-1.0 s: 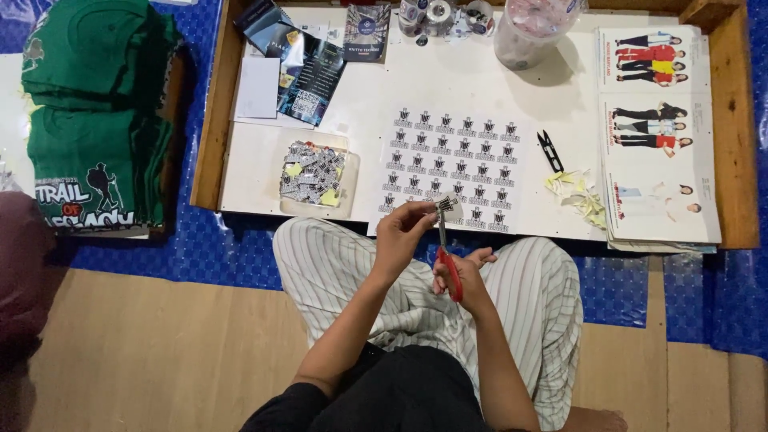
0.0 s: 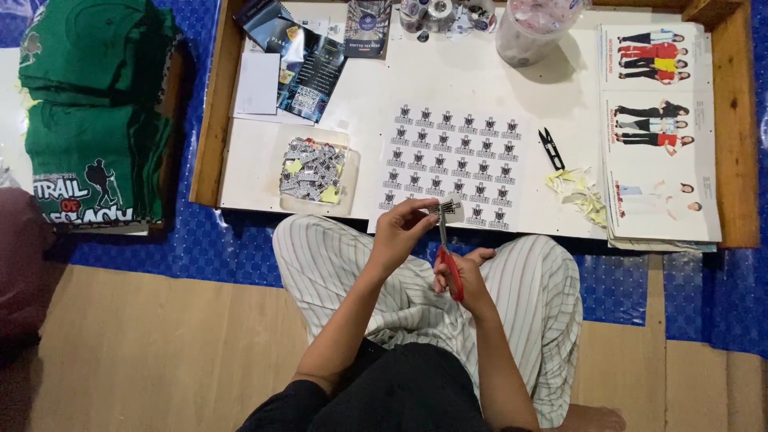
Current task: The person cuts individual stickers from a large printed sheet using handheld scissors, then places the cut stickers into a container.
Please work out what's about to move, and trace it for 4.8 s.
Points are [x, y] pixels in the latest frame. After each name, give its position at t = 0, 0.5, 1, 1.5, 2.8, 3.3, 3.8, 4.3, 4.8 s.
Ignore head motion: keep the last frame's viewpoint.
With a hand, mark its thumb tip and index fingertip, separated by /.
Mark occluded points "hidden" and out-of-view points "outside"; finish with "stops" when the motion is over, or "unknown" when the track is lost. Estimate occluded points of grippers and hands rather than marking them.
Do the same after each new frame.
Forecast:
left hand: [436, 220]/[437, 201] [437, 216]/[438, 194] [436, 214]/[438, 192] [437, 215]/[437, 192] [440, 222]/[440, 200] [441, 221]/[440, 199] [440, 222]/[437, 202] [442, 219]/[438, 219] [440, 220]/[439, 219]
right hand: [435, 265]/[435, 277] [437, 264]/[437, 276] [438, 264]/[435, 274] [438, 261]/[435, 272] [447, 264]/[439, 272] [444, 265]/[436, 272] [451, 266]/[440, 274] stops

